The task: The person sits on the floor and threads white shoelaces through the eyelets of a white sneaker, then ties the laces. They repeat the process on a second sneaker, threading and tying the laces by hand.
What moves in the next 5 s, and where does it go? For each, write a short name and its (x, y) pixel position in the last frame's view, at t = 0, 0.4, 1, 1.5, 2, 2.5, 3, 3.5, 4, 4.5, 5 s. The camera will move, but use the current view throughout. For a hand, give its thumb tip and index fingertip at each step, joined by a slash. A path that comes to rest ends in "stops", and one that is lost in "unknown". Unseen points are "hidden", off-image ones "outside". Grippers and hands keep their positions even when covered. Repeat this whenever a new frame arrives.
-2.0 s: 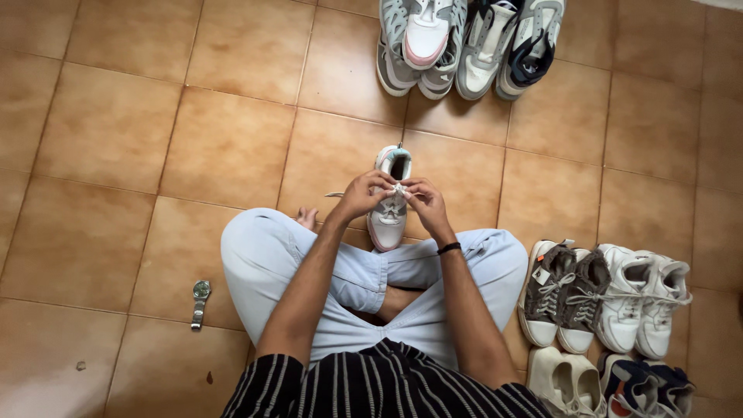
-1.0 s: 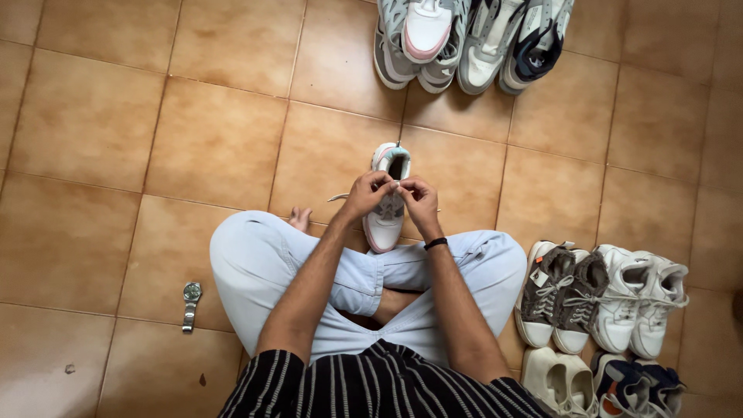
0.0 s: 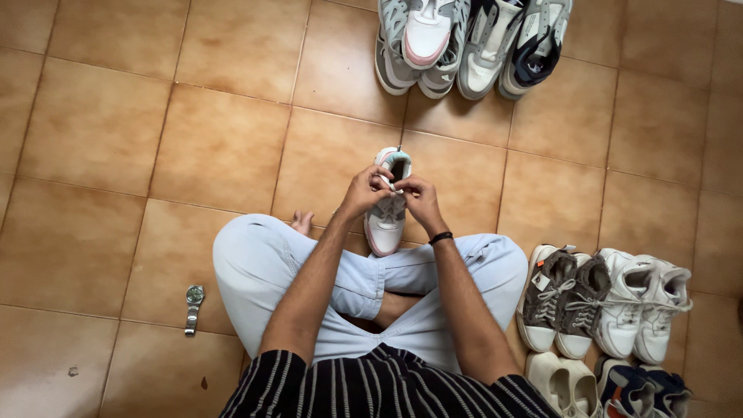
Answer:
left hand: (391, 192)/(390, 181) (394, 191)/(390, 187) (390, 185)/(385, 186) (390, 190)/(392, 189) (395, 186)/(388, 186) (377, 177)/(374, 178) (380, 185)/(382, 180) (386, 182)/(383, 180) (374, 172)/(372, 172) (384, 190)/(377, 177) (381, 181)/(384, 175)
right hand: (402, 189)/(396, 188) (399, 185)/(409, 172) (394, 192)/(394, 184) (397, 194)/(401, 189) (389, 201)/(398, 193) (399, 209)/(405, 212) (402, 207)/(407, 207) (407, 206)/(409, 204) (423, 203)/(419, 204) (394, 199)/(403, 193) (406, 204)/(410, 208)

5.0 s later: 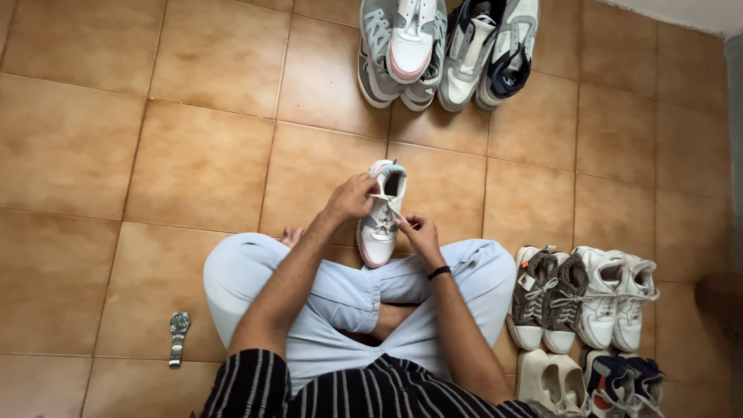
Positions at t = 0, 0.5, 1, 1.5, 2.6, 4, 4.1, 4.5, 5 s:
white shoelace: (385, 203) (392, 202) (390, 202) (389, 197) (398, 209) (372, 203) stops
left hand: (372, 197)/(374, 191) (375, 198)/(376, 189) (371, 194)/(370, 184) (367, 184)/(362, 176) (387, 191)/(405, 180) (340, 196)/(336, 191) (339, 194)/(334, 187) (333, 187)/(329, 180) (333, 186)/(329, 181)
right hand: (397, 218)/(400, 221) (412, 217)/(415, 219) (413, 226)/(416, 224) (415, 229)/(419, 225) (402, 223)/(412, 215) (404, 216)/(407, 208) stops

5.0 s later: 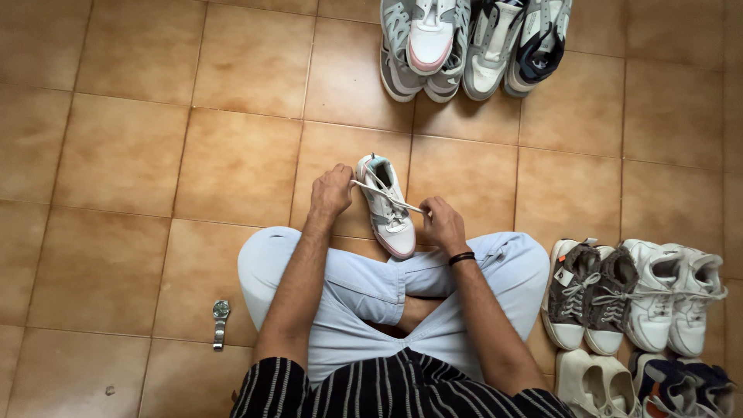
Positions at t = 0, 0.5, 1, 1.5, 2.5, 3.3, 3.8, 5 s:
left hand: (354, 182)/(350, 177) (369, 193)/(377, 185) (364, 199)/(365, 189) (360, 187)/(360, 185) (349, 181)/(347, 181) (381, 185)/(376, 190) (392, 182)/(394, 185) (394, 193)/(397, 183)
right hand: (427, 214)/(424, 206) (393, 211)/(404, 203) (412, 202)/(411, 205) (420, 210)/(418, 208) (424, 213)/(425, 216) (421, 205)/(417, 211) (420, 191)/(410, 196) (395, 191)/(399, 184)

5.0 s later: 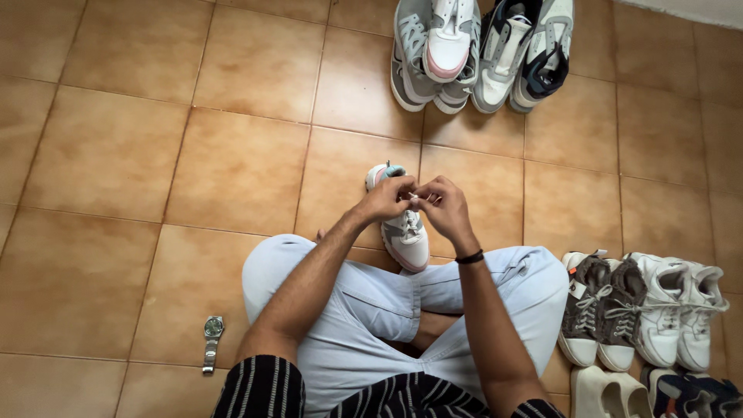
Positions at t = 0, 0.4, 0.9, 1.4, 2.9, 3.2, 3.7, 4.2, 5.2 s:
white shoelace: (412, 200) (413, 198) (415, 202) (417, 198) (413, 191) (413, 193) (412, 199) (411, 199) (406, 213)
left hand: (414, 203)/(418, 192) (410, 196)/(410, 193) (417, 196)/(413, 194) (415, 200)/(408, 195) (412, 193)/(409, 187) (410, 194)/(409, 188) (410, 193)/(407, 190) (409, 192)/(408, 191) (409, 176)/(407, 175)
right hand: (416, 201)/(419, 194) (417, 202)/(421, 185) (421, 197)/(423, 196) (427, 183)/(428, 181) (414, 196)/(416, 190) (412, 197)/(414, 192) (412, 204)/(413, 196) (413, 201)/(414, 194) (408, 240)/(409, 239)

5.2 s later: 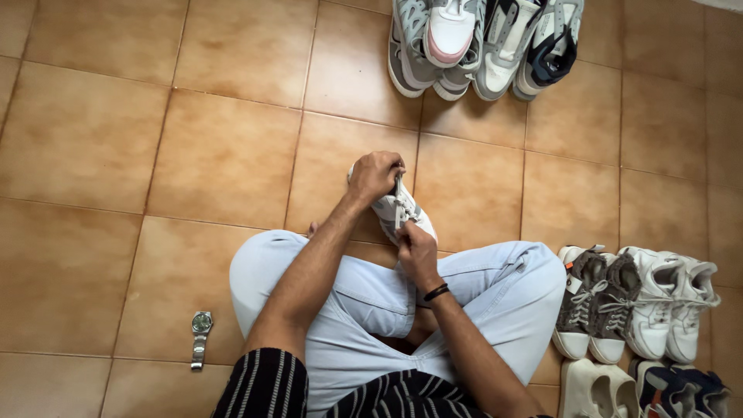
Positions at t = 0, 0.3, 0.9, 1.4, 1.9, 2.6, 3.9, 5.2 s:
white shoelace: (399, 207) (397, 205) (386, 197) (392, 196) (396, 190) (400, 189) (401, 202) (416, 183)
left hand: (403, 168)/(401, 167) (407, 167)/(404, 165) (385, 206)/(377, 186) (383, 197)/(376, 192) (379, 200)/(375, 200) (377, 203)/(373, 203) (392, 201)/(387, 195) (414, 188)/(409, 184)
right hand: (401, 234)/(401, 234) (395, 231)/(393, 228) (397, 189)/(391, 175) (409, 183)/(410, 183) (428, 177)/(424, 174) (439, 171)/(435, 168) (411, 195)/(409, 184) (437, 170)/(437, 169)

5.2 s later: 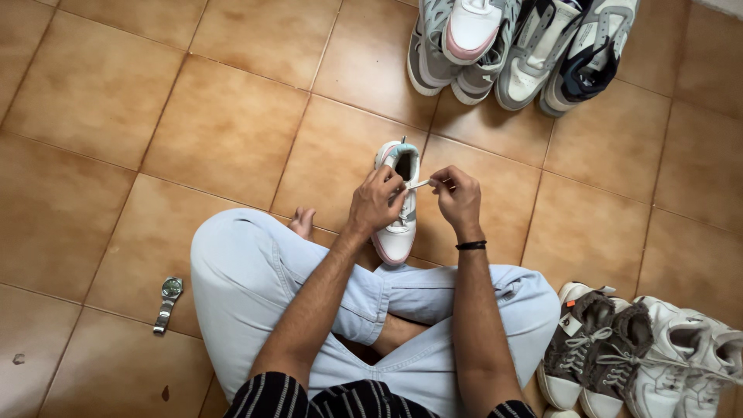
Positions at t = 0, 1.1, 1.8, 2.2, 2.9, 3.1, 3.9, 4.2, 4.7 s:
white sneaker with pink and teal trim: (396, 206) (398, 203) (396, 204) (396, 208) (399, 207) (408, 202) (416, 212) stops
white shoelace: (410, 189) (406, 188) (406, 192) (393, 202) (401, 204) (408, 205) (413, 211) stops
left hand: (405, 193)/(401, 188) (386, 193)/(381, 196) (372, 202)/(366, 197) (389, 222)/(363, 179) (415, 246)/(374, 189) (422, 242)/(387, 190) (420, 235)/(397, 192) stops
right hand: (434, 179)/(435, 179) (434, 174)/(436, 174) (451, 169)/(449, 167) (410, 182)/(403, 175) (415, 193)/(411, 191) (423, 197)/(423, 196) (432, 202)/(427, 200) (433, 201)/(426, 198) (429, 195)/(428, 192)

